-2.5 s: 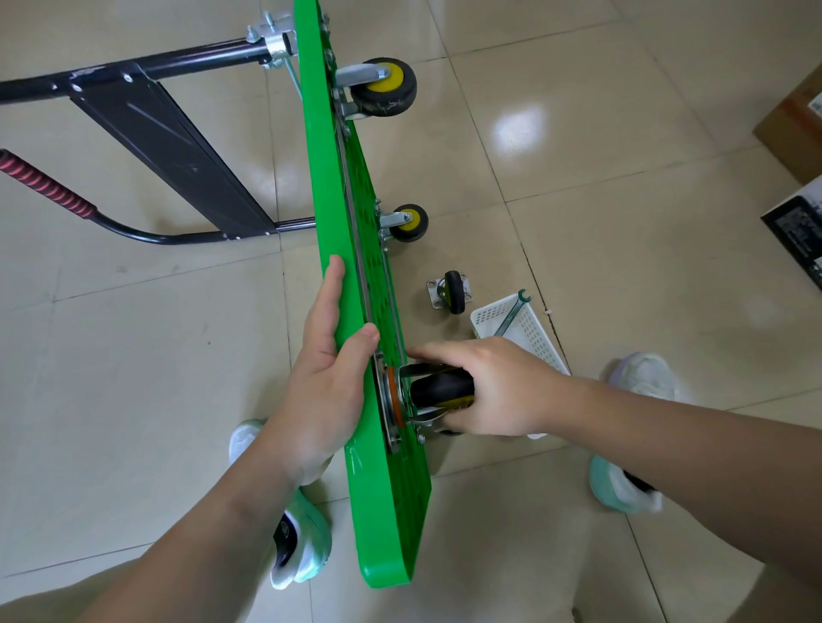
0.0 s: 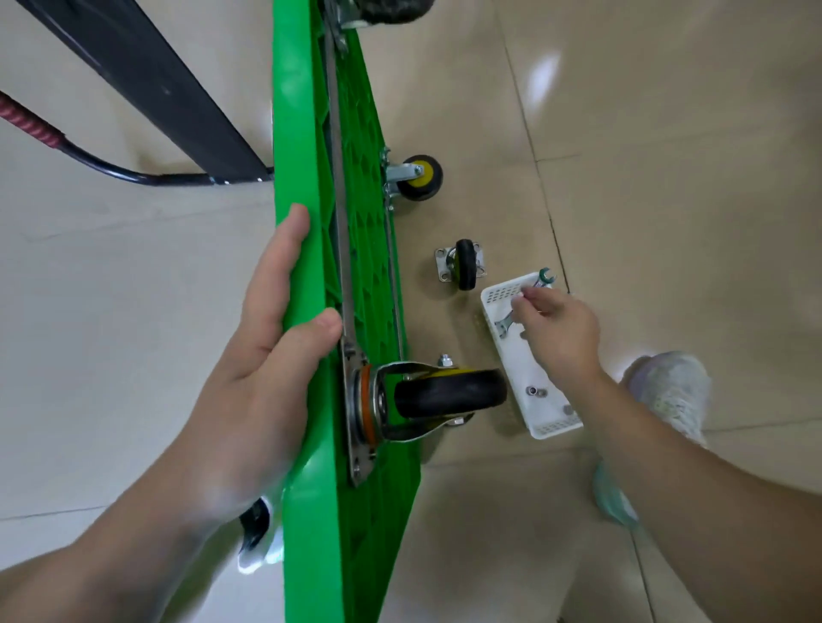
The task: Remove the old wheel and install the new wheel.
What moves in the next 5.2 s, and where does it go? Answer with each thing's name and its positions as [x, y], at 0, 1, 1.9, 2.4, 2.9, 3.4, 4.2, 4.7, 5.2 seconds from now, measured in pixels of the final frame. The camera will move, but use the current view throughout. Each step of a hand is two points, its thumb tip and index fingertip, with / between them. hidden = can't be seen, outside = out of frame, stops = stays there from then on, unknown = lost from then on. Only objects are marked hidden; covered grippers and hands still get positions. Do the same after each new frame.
small metal nut: hidden hidden hidden hidden hidden hidden hidden [532, 373] [551, 356]

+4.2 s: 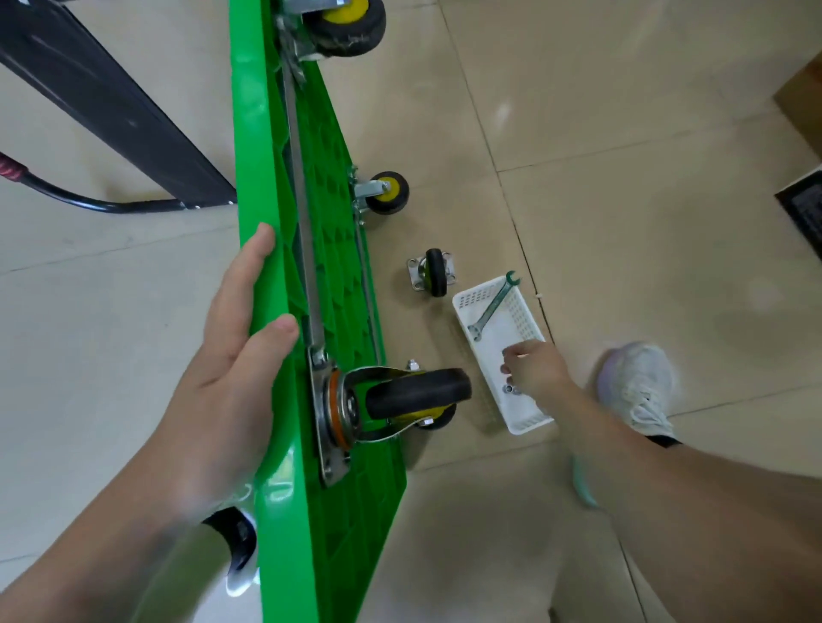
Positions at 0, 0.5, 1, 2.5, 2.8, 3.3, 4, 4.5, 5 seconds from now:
small metal nut: hidden [506, 372] [520, 353] [359, 447] [357, 445] stops
right hand: [505, 355]/[500, 356] [508, 389]/[509, 377] [506, 353]/[507, 351] [360, 463]/[353, 443] [356, 456]/[352, 446] [345, 444]/[349, 454] [346, 446]/[354, 464] [356, 447]/[353, 462] [349, 441]/[352, 461]

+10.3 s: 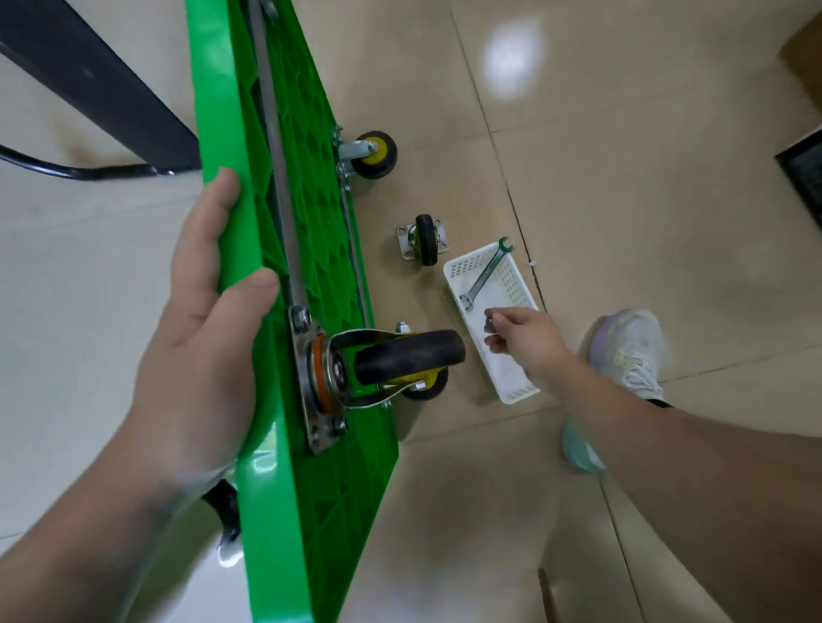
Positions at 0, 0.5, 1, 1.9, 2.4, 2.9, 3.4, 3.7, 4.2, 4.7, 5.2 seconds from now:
small metal nut: hidden [465, 245] [355, 282] [321, 322] stops

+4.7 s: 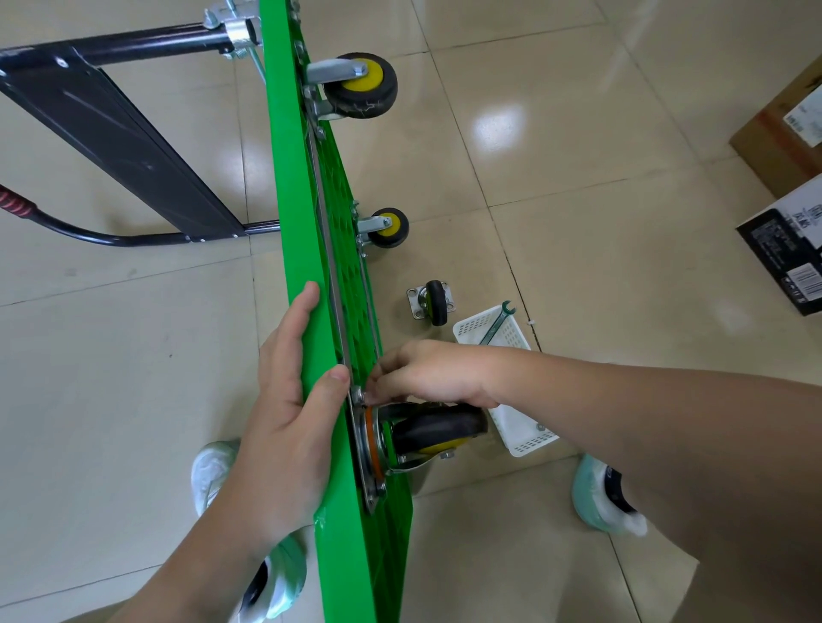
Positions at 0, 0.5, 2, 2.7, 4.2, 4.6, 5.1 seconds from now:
small metal nut: [543, 437] [543, 437] [543, 437] [543, 437] hidden [525, 510] [436, 563]
right hand: [359, 397]/[364, 403] [358, 394]/[362, 402] [357, 392]/[363, 409] [503, 385]/[502, 392] unknown

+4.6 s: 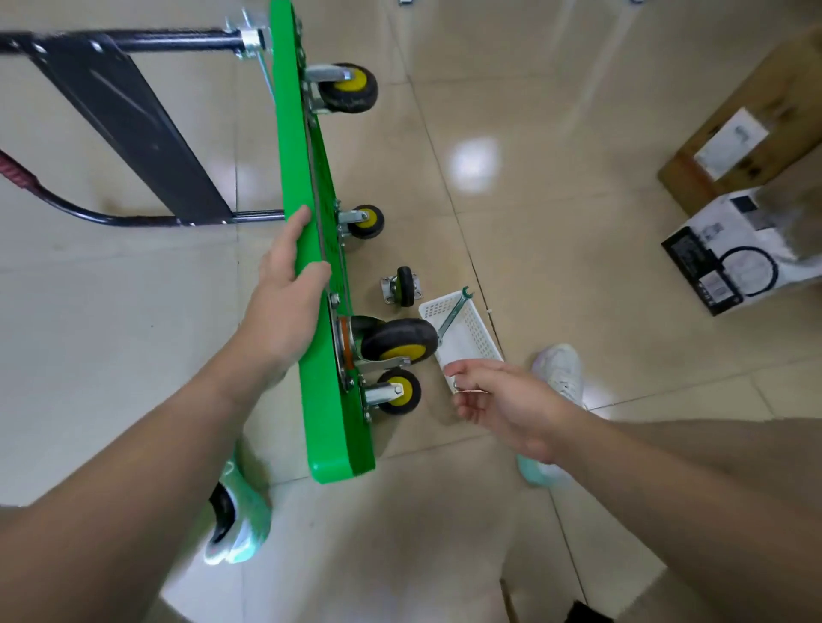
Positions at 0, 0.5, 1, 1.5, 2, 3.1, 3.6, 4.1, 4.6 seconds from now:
small metal nut: [456, 383] [384, 393] [344, 366] stops
right hand: [453, 383]/[443, 375] [389, 389]/[385, 381] [347, 374]/[349, 356] [345, 377]/[340, 359] [344, 368]/[338, 367] [342, 373]/[330, 372] [339, 366]/[330, 388] [350, 375]/[342, 368] [359, 366]/[343, 375]

